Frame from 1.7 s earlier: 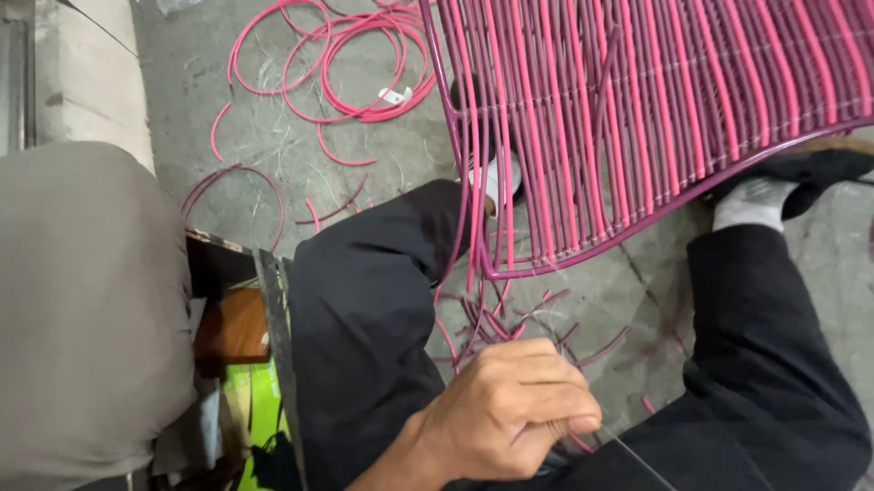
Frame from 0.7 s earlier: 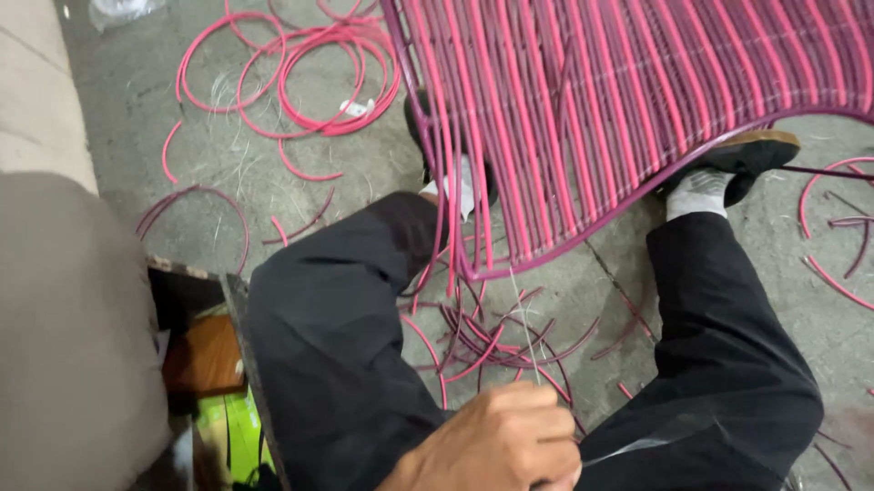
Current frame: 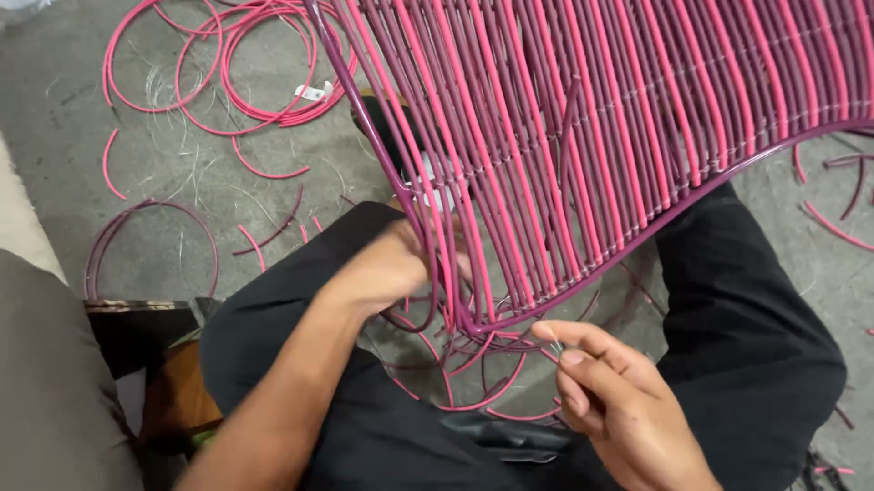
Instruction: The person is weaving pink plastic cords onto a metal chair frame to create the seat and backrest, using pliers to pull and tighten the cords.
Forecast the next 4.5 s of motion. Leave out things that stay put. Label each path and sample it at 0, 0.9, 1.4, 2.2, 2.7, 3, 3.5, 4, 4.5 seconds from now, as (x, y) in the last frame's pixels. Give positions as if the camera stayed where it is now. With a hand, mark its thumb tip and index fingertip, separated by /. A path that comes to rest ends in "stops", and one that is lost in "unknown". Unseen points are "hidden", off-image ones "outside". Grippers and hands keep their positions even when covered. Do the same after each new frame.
purple metal chair frame woven with pink and purple cords: (574, 136) (547, 166) (546, 171) (536, 184) (532, 187) (528, 187) (529, 187) (532, 190) (534, 179)
clear nylon binding line: (556, 348) (513, 276) (528, 271) (530, 292) (557, 286) (512, 316) (508, 315) (530, 330) (504, 336)
left hand: (461, 266)/(474, 250) (485, 297)/(508, 267) (482, 273)/(509, 260) (477, 288)/(493, 281) (493, 288)/(521, 278) (492, 292)/(515, 285) (480, 296)/(515, 270) (472, 299)/(492, 274) (466, 302)/(493, 279)
right hand: (568, 359)/(538, 333) (518, 291)/(506, 274) (532, 272)/(547, 271) (501, 320)/(495, 315) (488, 325)/(483, 303) (487, 319)/(486, 298) (514, 317)/(490, 302) (495, 335)/(488, 350) (500, 347)/(494, 355)

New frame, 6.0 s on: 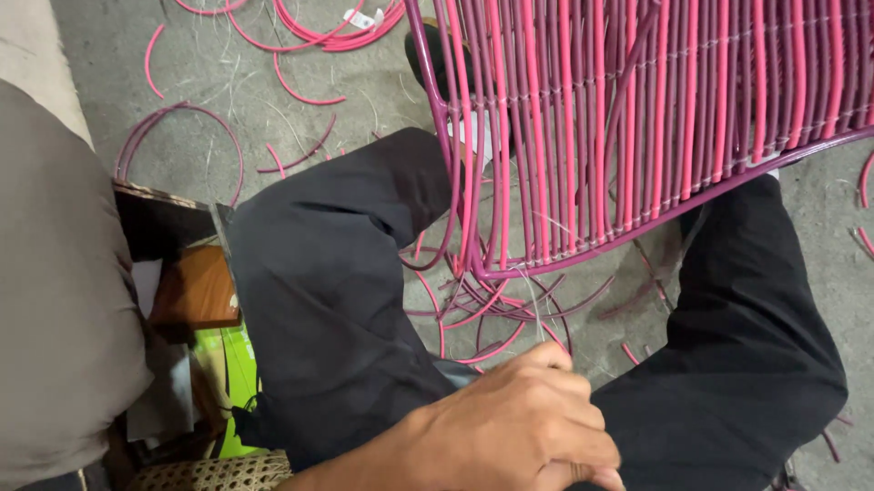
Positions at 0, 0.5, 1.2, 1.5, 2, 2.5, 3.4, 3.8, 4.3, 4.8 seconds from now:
purple metal chair frame woven with pink and purple cords: (621, 109) (621, 109) (621, 109) (621, 109) (610, 94) (604, 112) (599, 119) (590, 112) (593, 121) (593, 113)
clear nylon binding line: (535, 314) (538, 324) (545, 312) (539, 302) (540, 208) (524, 227) (524, 270) (509, 264) (509, 245) (499, 283)
left hand: (606, 481)/(582, 479) (599, 487)/(608, 470) outside/(568, 484) (500, 404)/(504, 417) (525, 239)/(532, 224) (528, 217)/(540, 215) (510, 229)/(520, 241) (509, 236)/(522, 238) (508, 249)/(521, 234) (506, 243)/(540, 221)

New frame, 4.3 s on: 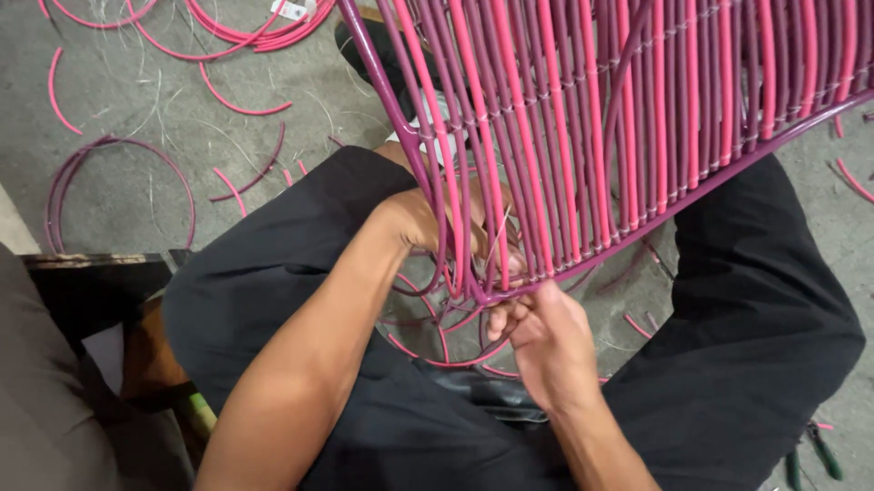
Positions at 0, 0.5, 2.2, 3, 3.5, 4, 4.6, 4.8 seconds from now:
purple metal chair frame woven with pink and purple cords: (587, 123) (587, 116) (685, 116) stops
clear nylon binding line: (505, 266) (500, 306) (580, 341) (587, 372) (545, 320) (530, 331) (539, 312) (537, 330)
left hand: (505, 271)/(516, 248) (503, 271)/(535, 233) (626, 460)/(634, 447) outside outside (522, 333)/(513, 299) (525, 218)/(526, 252) (529, 235)/(528, 263)
right hand: (543, 282)/(502, 268) (521, 307)/(506, 314) unknown

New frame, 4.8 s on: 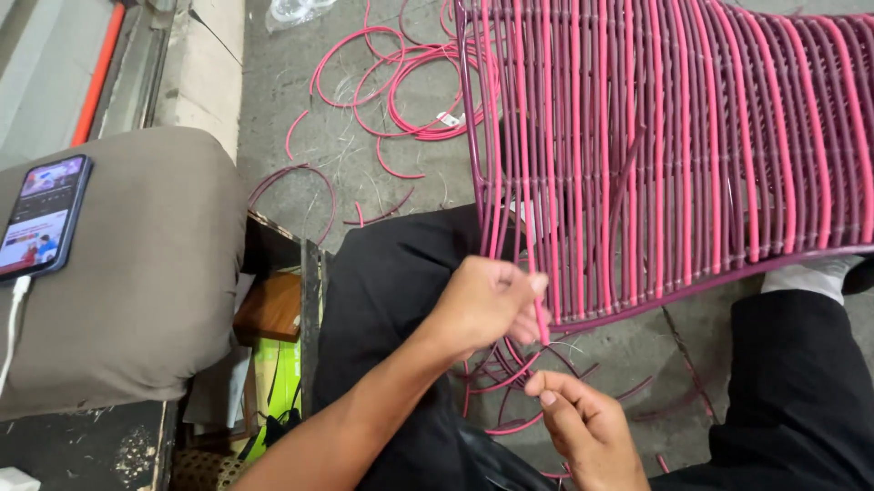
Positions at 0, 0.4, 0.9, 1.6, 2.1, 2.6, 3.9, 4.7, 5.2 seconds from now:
purple metal chair frame woven with pink and purple cords: (649, 164) (649, 164) (597, 183) (537, 178) (565, 203) (565, 205) (603, 224) (616, 227) (600, 223)
clear nylon binding line: (538, 379) (542, 375) (553, 347) (519, 274) (581, 379) (513, 279) (608, 422) (509, 335) (519, 383)
left hand: (541, 275)/(538, 301) (550, 294)/(546, 324) (540, 295)/(534, 299) (503, 295)/(502, 294) (518, 303)/(510, 300) (509, 300)/(504, 299) (505, 342)/(499, 333) (506, 333)/(511, 329) (498, 338)/(499, 330)
right hand: (546, 397)/(530, 391) (546, 392)/(528, 388) (559, 390)/(547, 370) (531, 281)/(520, 269) (602, 414)/(585, 386) (522, 285)/(508, 272) (519, 345)/(512, 332) (514, 336)/(515, 324) (509, 338)/(509, 332)

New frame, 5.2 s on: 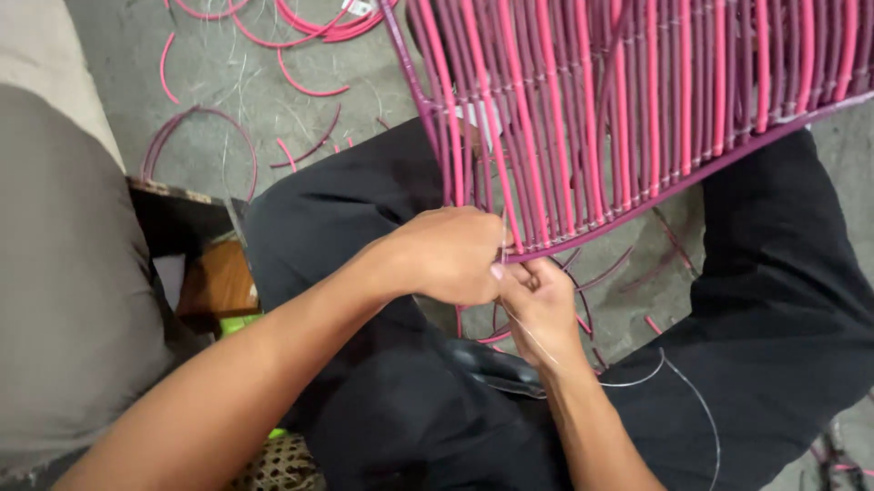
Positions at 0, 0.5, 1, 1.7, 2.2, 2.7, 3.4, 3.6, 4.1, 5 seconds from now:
purple metal chair frame woven with pink and purple cords: (601, 109) (602, 94) (601, 95) (615, 64) (615, 64) (615, 64) outside (661, 2) (649, 36) (639, 54)
clear nylon binding line: (516, 314) (550, 321) (566, 335) (556, 301) (541, 336) (547, 301) (537, 269) (548, 280) (557, 307) (541, 156)
left hand: (487, 280)/(484, 268) (491, 280)/(481, 266) (507, 309)/(507, 265) (635, 486)/(601, 468) outside outside (538, 231)/(519, 154) (542, 228)/(518, 143) (451, 167)/(460, 152) (508, 202)/(543, 202)
right hand: (495, 268)/(492, 260) (506, 271)/(498, 277) (530, 295)/(521, 294) (745, 462)/(735, 469) unknown

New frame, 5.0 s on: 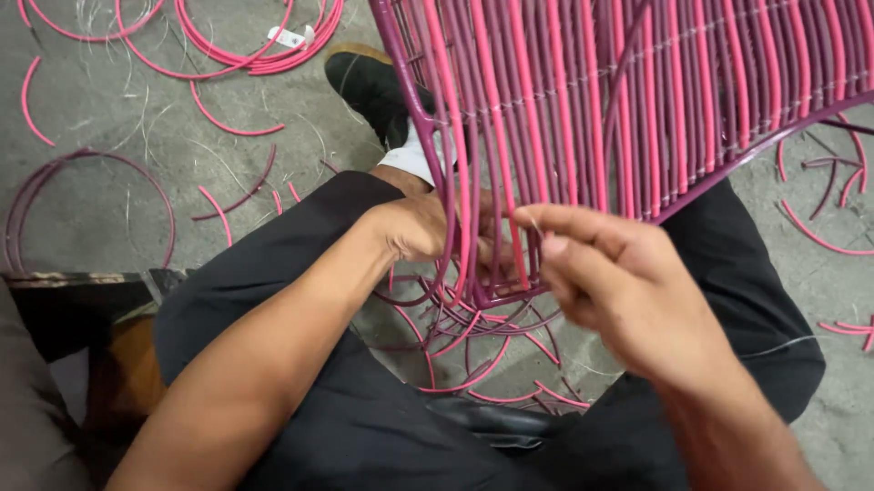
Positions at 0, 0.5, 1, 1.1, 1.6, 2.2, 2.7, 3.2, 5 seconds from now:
purple metal chair frame woven with pink and purple cords: (608, 116) (596, 113) (579, 143) (579, 149) (565, 140) (566, 153) (567, 162) (563, 165) (643, 111)
clear nylon binding line: (537, 228) (516, 200) (538, 315) (522, 321) (505, 284) (521, 298) (537, 304) (505, 307) (578, 440)
left hand: (487, 256)/(518, 251) (503, 219)/(525, 187) (493, 216)/(496, 215) (481, 215)/(485, 217) (490, 216)/(492, 211) (490, 274)/(510, 259) (510, 283)/(521, 277) (484, 278)/(501, 271) (534, 232)/(501, 194)
right hand: (560, 245)/(526, 223) (519, 187)/(539, 182) (567, 346)/(575, 361) (542, 343)/(546, 345) (513, 270)/(501, 261) (486, 295)/(479, 270) (488, 303)/(485, 289) (498, 307)/(487, 299) outside

